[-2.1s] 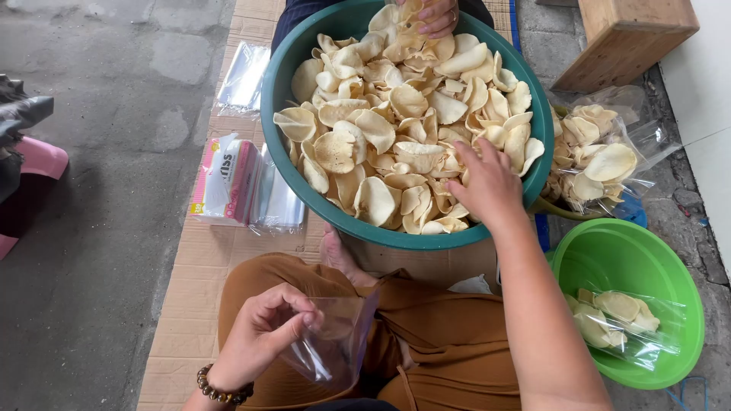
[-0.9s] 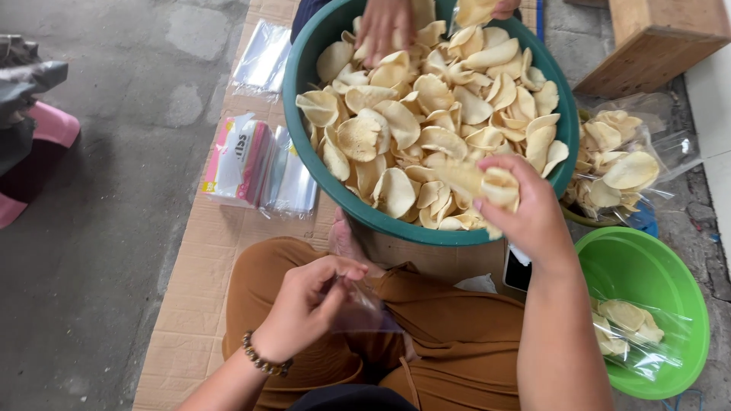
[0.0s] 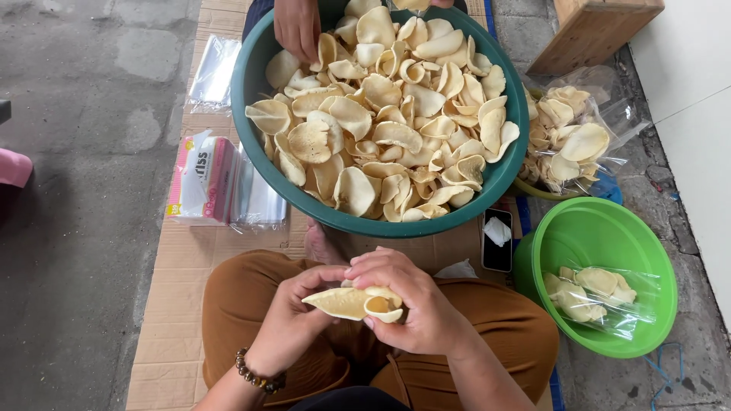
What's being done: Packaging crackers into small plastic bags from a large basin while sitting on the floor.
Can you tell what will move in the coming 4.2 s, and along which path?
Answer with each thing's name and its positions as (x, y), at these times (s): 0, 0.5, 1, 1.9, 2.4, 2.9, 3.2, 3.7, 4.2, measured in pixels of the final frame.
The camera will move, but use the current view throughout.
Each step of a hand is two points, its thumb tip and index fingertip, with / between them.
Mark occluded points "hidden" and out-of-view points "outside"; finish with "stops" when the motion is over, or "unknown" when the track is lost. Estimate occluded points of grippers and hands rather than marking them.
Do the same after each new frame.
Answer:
clear plastic bag: (352, 314) (352, 294) (362, 291) (329, 288) (353, 283) (354, 297) (351, 296) (334, 284) (342, 312)
handful of curled crackers: (356, 304) (368, 282) (349, 283) (324, 283) (348, 284) hidden hidden hidden (328, 352)
handful of pale crackers: hidden hidden hidden (405, 172) (402, 221) (360, 292) (351, 277) (332, 277) (354, 296)
left hand: (346, 306)/(353, 277) (333, 292)/(337, 261) (350, 296)/(351, 256) (312, 295)/(318, 260) (339, 289)/(344, 254) (345, 296)/(352, 273) (335, 290)/(340, 262) (332, 290)/(336, 250) (348, 315)/(359, 275)
right hand: (364, 315)/(356, 288) (401, 301)/(383, 268) (384, 306)/(363, 258) (402, 170)/(407, 152) (417, 233)/(424, 219) (376, 293)/(364, 283) (376, 269)/(367, 259) (345, 313)/(334, 275) (369, 283)/(366, 267)

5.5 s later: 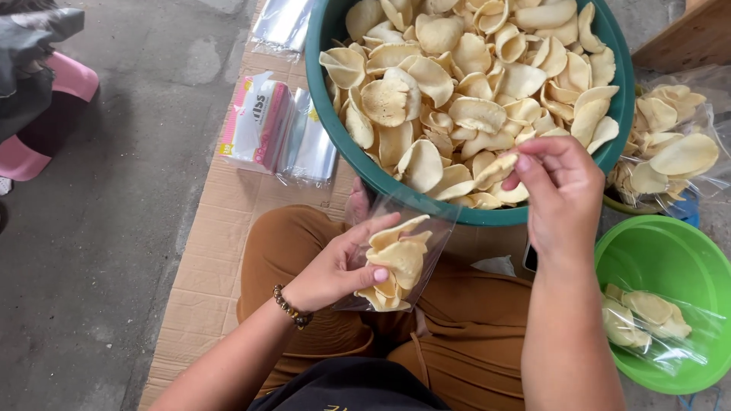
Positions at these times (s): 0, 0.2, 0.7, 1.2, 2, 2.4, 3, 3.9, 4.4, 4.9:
clear plastic bag: (400, 256) (406, 265) (377, 264) (380, 257) (391, 267) (390, 286) (386, 295) (408, 302) (424, 287) (440, 290)
handful of curled crackers: (385, 291) (386, 303) (371, 303) (372, 295) (368, 310) (370, 317) (372, 336) (389, 343) (406, 336) (414, 335)
handful of pale crackers: (400, 249) (406, 264) (377, 265) (380, 251) (385, 264) (387, 282) (387, 303) (405, 302) (419, 285) (436, 289)
single pale cracker: (497, 170) (500, 179) (463, 175) stops
oval pale crackers: hidden hidden hidden (508, 131) (489, 169) (417, 239) (407, 254) (442, 268) (461, 257) (474, 267)
left hand: (388, 274)/(400, 219) (389, 286)/(407, 231) (356, 272)/(384, 235) (364, 257)/(386, 238) (374, 288)/(395, 232) (394, 300)/(408, 255) (387, 259)/(405, 249) (420, 239)/(440, 234) (416, 274)/(434, 242) (435, 274)/(450, 248)
right hand: (518, 158)/(525, 150) (527, 169)/(532, 166) (476, 179)/(470, 178) (494, 138)/(497, 113) (493, 176)/(496, 131) (429, 239)/(433, 228) (414, 268)/(407, 231) (451, 263)/(458, 259) (473, 246)/(480, 244) (495, 246)/(499, 250)

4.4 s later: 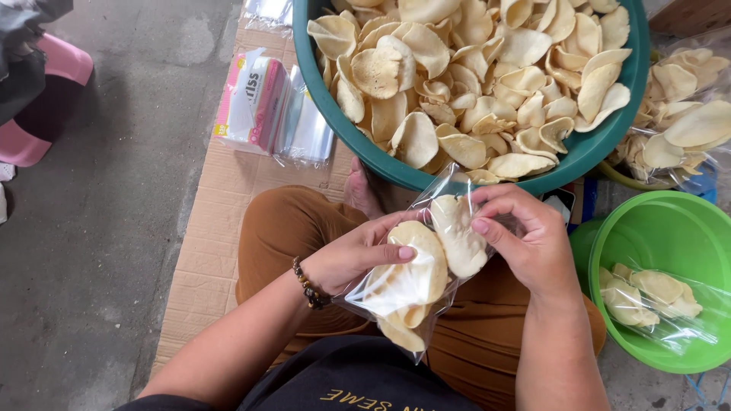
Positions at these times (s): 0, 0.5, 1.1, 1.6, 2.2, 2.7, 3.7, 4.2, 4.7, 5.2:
clear plastic bag: (420, 265) (438, 268) (456, 268) (449, 268) (446, 266) (450, 269) (447, 294) (451, 331) (439, 323) (453, 311)
handful of curled crackers: (402, 314) (411, 313) (413, 290) (408, 292) (405, 293) (413, 299) (432, 327) (421, 355) (410, 351) hidden
handful of pale crackers: (416, 263) (433, 267) (450, 277) (447, 277) (441, 276) (446, 279) (449, 311) (447, 347) (436, 347) hidden
oval pale crackers: (459, 234) (473, 244) (499, 248) (491, 244) (481, 243) (484, 242) (476, 284) (484, 333) (454, 309) (460, 314)
left hand: (412, 251)/(432, 219) (432, 251)/(449, 225) (419, 243)/(457, 220) (412, 234)/(453, 215) (430, 260)/(448, 216) (426, 279)/(448, 212) (459, 295)/(477, 254) (467, 323)/(486, 301) (450, 322)/(465, 288) (459, 318)/(471, 269)
right hand: (472, 222)/(479, 220) (495, 223)/(500, 227) (519, 259)/(526, 256) (511, 249)/(517, 248) (501, 245)/(505, 244) (503, 241)/(507, 241) (492, 267)/(494, 269) (488, 325)/(477, 318) (489, 338)/(480, 312) (492, 320)/(501, 322)

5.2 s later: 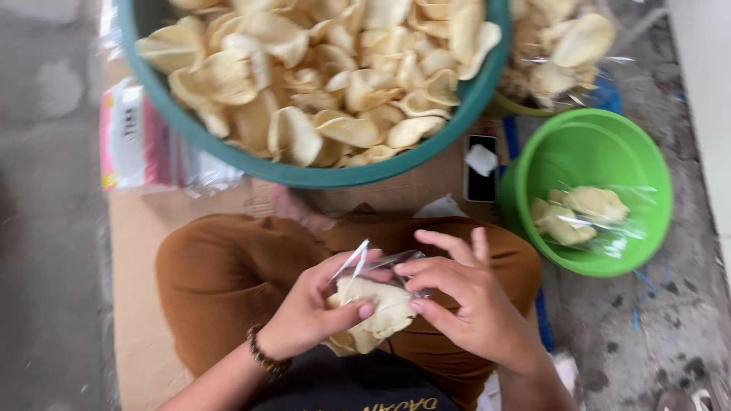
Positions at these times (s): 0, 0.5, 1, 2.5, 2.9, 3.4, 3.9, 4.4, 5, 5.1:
clear plastic bag: (375, 301) (623, 184) (591, 189) (584, 190) stops
oval pale crackers: (377, 305) (644, 188) (591, 183) hidden hidden hidden hidden hidden hidden hidden
clear plastic bag: hidden hidden hidden (207, 136) (209, 151) (173, 163) (213, 221) (255, 295) (241, 251) (232, 251)
left hand: (374, 309)/(380, 255) (356, 270)/(358, 221) (321, 259)/(319, 227) (208, 205)/(220, 181) (203, 218)/(213, 205) (134, 200)/(138, 201) (140, 219)/(135, 211) (230, 266)/(229, 231) (190, 270)/(187, 262) (134, 277)/(133, 275)
right hand: (410, 300)/(416, 300) (650, 218)/(656, 217) (604, 196)/(642, 182) (543, 208)/(547, 191) (543, 208)/(546, 192) (543, 209)/(545, 195) (360, 244)/(359, 213) (258, 294)/(248, 282) (384, 178)/(355, 159) (397, 149)/(392, 122)

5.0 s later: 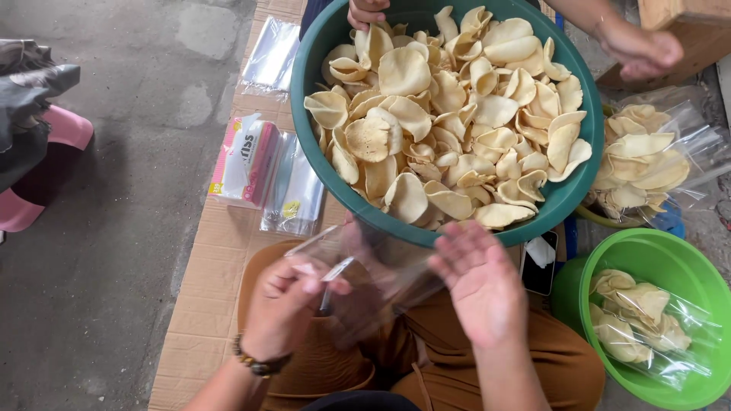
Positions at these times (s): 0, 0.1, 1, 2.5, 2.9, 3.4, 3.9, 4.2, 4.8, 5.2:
clear plastic bag: (365, 280) (359, 278) (320, 282) (344, 275) (360, 278) (358, 282) (371, 294) (363, 319) (354, 305) (400, 311)
filled bag of crackers: hidden hidden (624, 221) (662, 166) (659, 169) (640, 168) (651, 167) stops
handful of large crackers: hidden hidden hidden hidden hidden hidden hidden (495, 153) (482, 153) (538, 142)
left hand: (318, 285)/(317, 277) (278, 279)/(276, 277) (262, 285)/(261, 276) (289, 259)/(307, 252) (314, 267)/(321, 253) (309, 269)/(318, 257) (345, 267)/(356, 266) (326, 281)/(330, 281) (309, 283)/(319, 283) (383, 276)/(389, 269)
right hand: (492, 248)/(466, 226) (510, 226)/(506, 203) (408, 185)/(411, 158) (694, 159)/(689, 155) (635, 198)/(640, 192) (613, 188)/(636, 174) (595, 166)/(604, 141) (458, 188)/(462, 126) (480, 170)/(493, 146) (542, 156)/(537, 123)

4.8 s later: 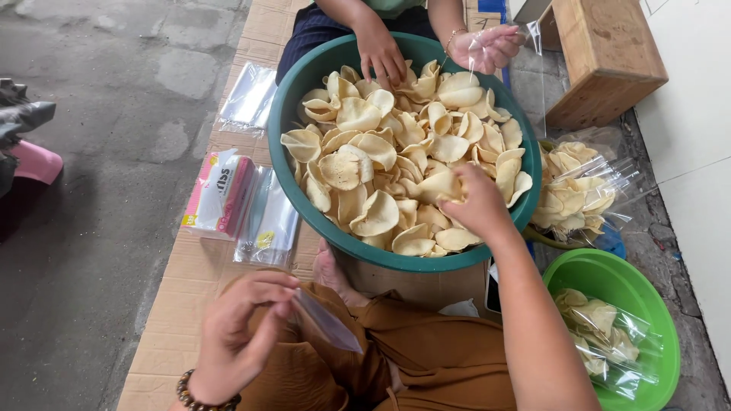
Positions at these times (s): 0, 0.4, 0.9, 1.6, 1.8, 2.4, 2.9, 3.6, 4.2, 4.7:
clear plastic bag: (326, 322) (369, 329) (385, 255) (428, 235) (439, 241) (438, 225) (444, 222) (457, 198) (418, 206) (414, 221)
handful of large crackers: (441, 186) (486, 176) (458, 203) (459, 170) (491, 159) (489, 134) (484, 157) (511, 137) (469, 225) (504, 225)
left hand: (284, 303)/(293, 303) (353, 296)/(358, 290) (369, 241)/(372, 225) (406, 169)/(421, 177) (425, 174)/(433, 170) (439, 151)/(444, 152) (438, 174)/(453, 157) (452, 183)/(467, 138) (428, 227)/(453, 204) (436, 245)/(453, 220)
right hand: (439, 201)/(450, 180) (488, 188)/(483, 160) (465, 215)/(462, 180) (465, 180)/(510, 151) (491, 163)/(547, 144) (480, 156)/(507, 138) (482, 173)/(510, 161) (504, 167)/(519, 155) (490, 243)/(474, 228) (496, 238)/(543, 193)

